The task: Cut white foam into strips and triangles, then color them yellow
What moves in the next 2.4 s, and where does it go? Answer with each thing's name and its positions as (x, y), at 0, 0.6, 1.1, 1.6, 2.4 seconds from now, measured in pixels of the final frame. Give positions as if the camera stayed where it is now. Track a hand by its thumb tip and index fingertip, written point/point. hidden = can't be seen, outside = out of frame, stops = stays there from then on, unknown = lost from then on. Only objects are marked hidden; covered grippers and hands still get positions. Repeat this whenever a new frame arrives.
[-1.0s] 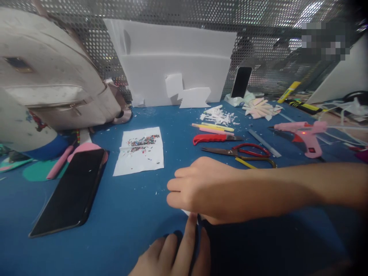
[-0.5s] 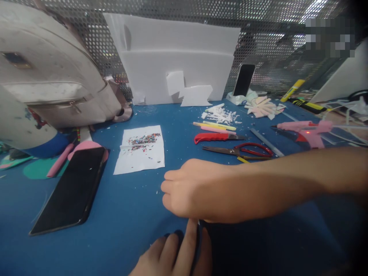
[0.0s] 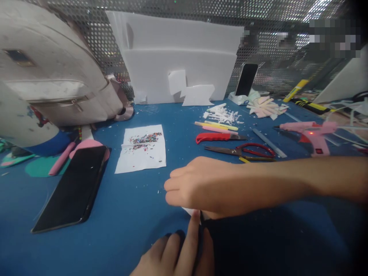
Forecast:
white foam triangle (fish head): (190, 212) (191, 213) (190, 203) (202, 204) (199, 207)
left hand: (193, 248)/(204, 232) (197, 250)/(205, 234) (200, 258)/(206, 234) (189, 233)/(208, 214) (188, 206)/(196, 167)
right hand: (199, 209)/(189, 207) (198, 208)/(190, 209) (208, 177)/(192, 170) (285, 186)/(263, 173) (261, 204)/(235, 173)

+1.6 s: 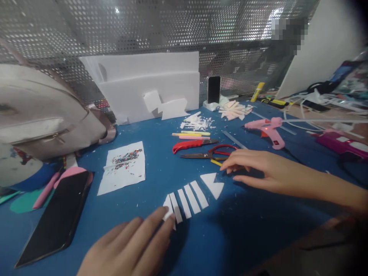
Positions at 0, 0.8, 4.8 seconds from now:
yellow marker: (187, 136) (187, 136) (216, 163)
left hand: (156, 236)/(172, 217) (162, 213)/(163, 177) (251, 254)/(245, 220)
right hand: (236, 180)/(222, 172) (220, 199)/(196, 176) (213, 173)/(209, 161)

